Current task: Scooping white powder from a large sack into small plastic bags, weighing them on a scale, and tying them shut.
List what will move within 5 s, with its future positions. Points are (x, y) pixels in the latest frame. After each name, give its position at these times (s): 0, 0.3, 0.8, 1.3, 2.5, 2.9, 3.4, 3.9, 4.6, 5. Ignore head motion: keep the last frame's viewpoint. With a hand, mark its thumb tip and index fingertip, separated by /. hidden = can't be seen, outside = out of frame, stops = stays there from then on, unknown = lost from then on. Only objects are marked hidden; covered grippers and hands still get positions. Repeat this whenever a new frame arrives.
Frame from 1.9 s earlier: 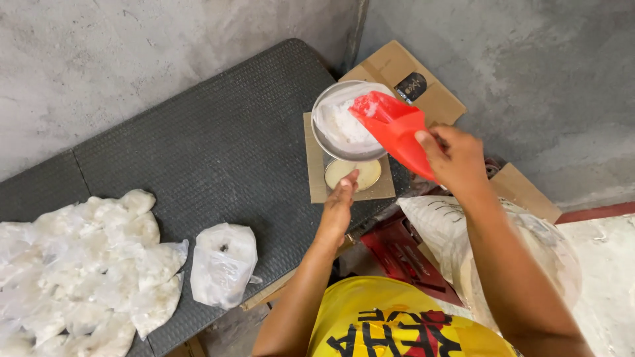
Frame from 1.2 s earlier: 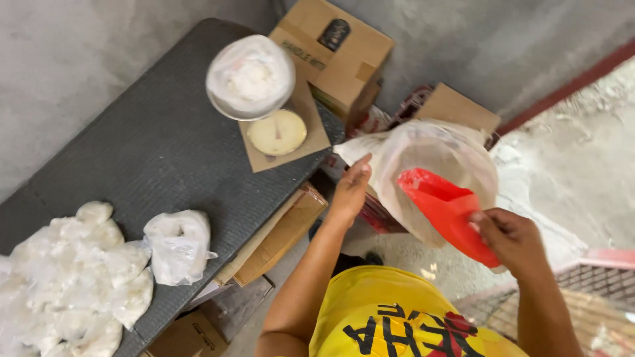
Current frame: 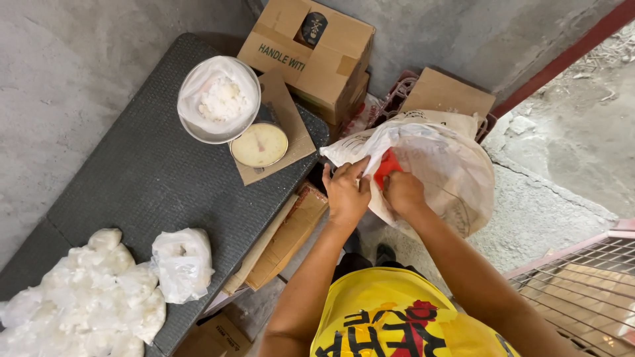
red plastic scoop: (387, 169) (389, 172) (416, 195) (389, 204) (188, 84) (279, 132) (409, 209) (386, 175) (351, 182) (330, 187)
left hand: (366, 177)/(369, 159) (370, 177)/(372, 158) (368, 186)/(364, 168) (313, 179)/(303, 163) (158, 150)/(143, 136) (227, 166)/(212, 146) (347, 209)/(334, 188) (282, 218)/(263, 201) (189, 130)/(185, 118) (190, 126)/(191, 119)
right hand: (385, 181)/(390, 184) (391, 179)/(396, 178) (434, 211)/(437, 206) (420, 222)/(422, 210) (182, 91)/(191, 82) (296, 138)/(299, 149) (431, 223)/(424, 223) (368, 205)/(366, 196) (215, 101)/(201, 68) (181, 43)/(157, 20)

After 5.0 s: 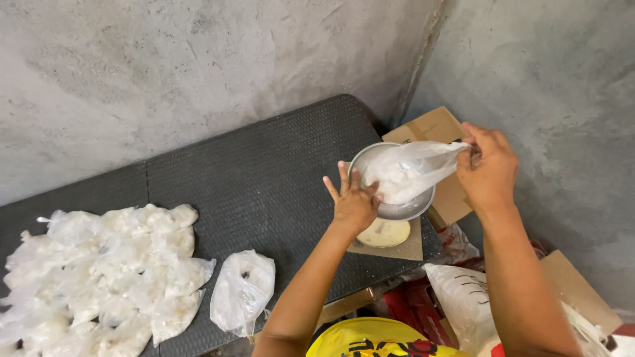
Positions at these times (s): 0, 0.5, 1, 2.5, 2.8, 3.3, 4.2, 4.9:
small plastic bag of white powder: (405, 171) (397, 183) (405, 160) (274, 223) (254, 269) (249, 290) (280, 275) (289, 285)
left hand: (381, 196)/(377, 186) (383, 169)/(387, 156) (401, 213)/(354, 183) (234, 251)/(229, 246) (236, 274)/(233, 265) (223, 293)/(224, 285) (268, 279)/(265, 275) (278, 287)/(277, 288)
right hand: (466, 149)/(465, 124) (410, 182)/(413, 156) (409, 119)/(403, 117) (256, 251)/(246, 254) (254, 233)/(249, 235) (245, 318)/(233, 306) (274, 277)/(272, 274) (282, 277)/(285, 272)

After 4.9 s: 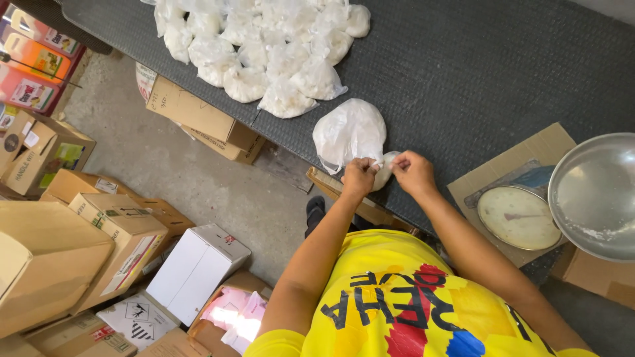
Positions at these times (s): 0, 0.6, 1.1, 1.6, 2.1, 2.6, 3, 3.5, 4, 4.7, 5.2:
small plastic bag of white powder: (383, 171) (382, 172) (392, 160) (405, 122) (374, 115) (352, 104) (380, 92) (369, 73) (370, 60) stops
plastic bag holding spare bags: (348, 134) (348, 134) (348, 134) (348, 134) (348, 134) (348, 134) (348, 134) (348, 134) (329, 126) (343, 132) (338, 137)
left hand: (379, 166)/(376, 165) (379, 164)/(376, 157) (380, 155)/(380, 151) (409, 137)/(394, 105) (372, 127)/(369, 104) (340, 115)/(334, 90) (365, 92)/(362, 77) (354, 97)/(351, 78) (350, 144)/(356, 142) (329, 164)/(321, 150) (329, 161)/(328, 136)
right hand: (391, 164)/(396, 162) (386, 164)/(389, 163) (393, 151)/(392, 154) (419, 106)/(419, 108) (381, 117)/(381, 97) (361, 93)/(364, 81) (387, 78)/(394, 67) (378, 58)/(371, 36) (361, 144)/(358, 139) (367, 153)/(369, 125) (362, 127)/(364, 122)

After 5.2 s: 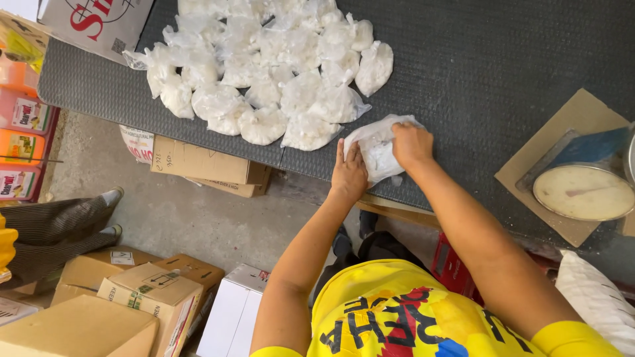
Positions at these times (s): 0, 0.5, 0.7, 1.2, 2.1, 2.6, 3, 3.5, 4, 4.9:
thin translucent plastic bag: (389, 149) (404, 139) (403, 131) (394, 143) (461, 211) (497, 249) (561, 286) (578, 300) (613, 263) outside
plastic bag holding spare bags: (377, 154) (384, 154) (381, 155) (404, 161) stops
left hand: (367, 179)/(360, 155) (371, 179)/(365, 160) (398, 169)/(387, 145) (352, 148)/(347, 145) (426, 207)/(416, 190) (493, 227)/(487, 218) (580, 279)/(577, 270) (604, 268)/(611, 259) outside outside
right hand: (395, 138)/(396, 132) (431, 129)/(432, 130) (429, 138)/(427, 138) (453, 138)/(451, 140) (535, 204)/(534, 196) (536, 277)/(574, 236) outside outside (609, 344)/(620, 322) outside

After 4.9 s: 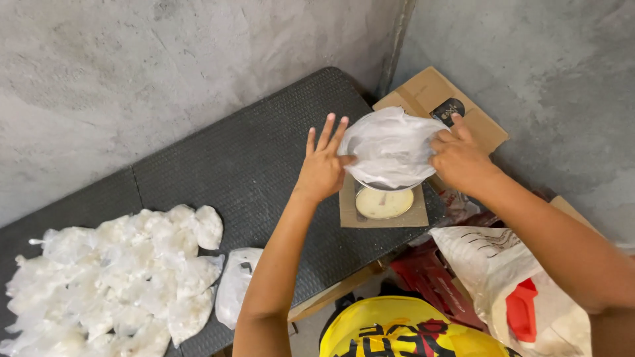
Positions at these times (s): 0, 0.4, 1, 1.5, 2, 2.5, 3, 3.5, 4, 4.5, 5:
red plastic scoop: (522, 309) (522, 309) (522, 309) (522, 309) (522, 309) (522, 309) (522, 309) (535, 313) (520, 323) (538, 343) (545, 339)
thin translucent plastic bag: (391, 148) (391, 162) (385, 151) (395, 146) (386, 152) (391, 138) (378, 139) stops
left hand: (341, 168)/(352, 164) (378, 164)/(365, 167) (372, 120)/(376, 114) (376, 163)/(367, 132) (384, 175)/(363, 176) (387, 183)/(389, 163) (433, 253)/(436, 228) (516, 331)/(504, 292) (532, 344)/(508, 304) (532, 291)/(529, 279) (556, 301)/(560, 287)
right hand: (445, 164)/(435, 164) (406, 165)/(395, 155) (392, 177)/(384, 166) (415, 169)/(415, 147) (425, 153)/(415, 151) (402, 184)/(392, 168) (431, 284)/(437, 255) (537, 353)/(556, 336) (549, 350)/(551, 340) outside outside

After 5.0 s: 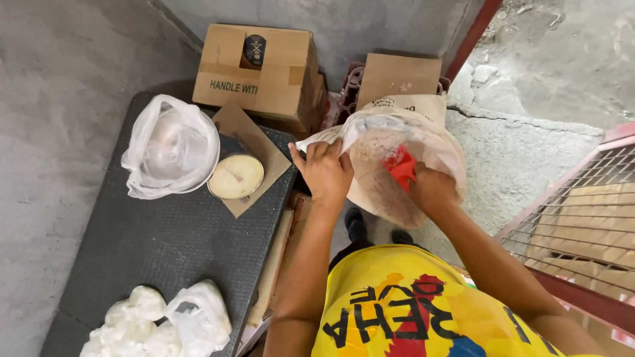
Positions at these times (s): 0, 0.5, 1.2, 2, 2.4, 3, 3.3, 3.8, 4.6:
red plastic scoop: (401, 168) (383, 151) (410, 195) (190, 223) (111, 183) (125, 182) (250, 198) (414, 221) (388, 179)
left hand: (344, 153)/(339, 141) (347, 154)/(339, 141) (359, 166)/(340, 148) (154, 218)/(120, 214) (151, 199)/(123, 190) (133, 206)/(99, 200) (224, 206)/(198, 191) (346, 196)/(328, 173) (351, 172)/(340, 142)
right hand: (410, 180)/(420, 172) (393, 165)/(401, 161) (425, 203)/(433, 195) (249, 193)/(257, 174) (164, 160)/(159, 155) (182, 164)/(191, 153) (301, 187)/(309, 183) (432, 223)/(437, 220) (395, 189)/(398, 194)

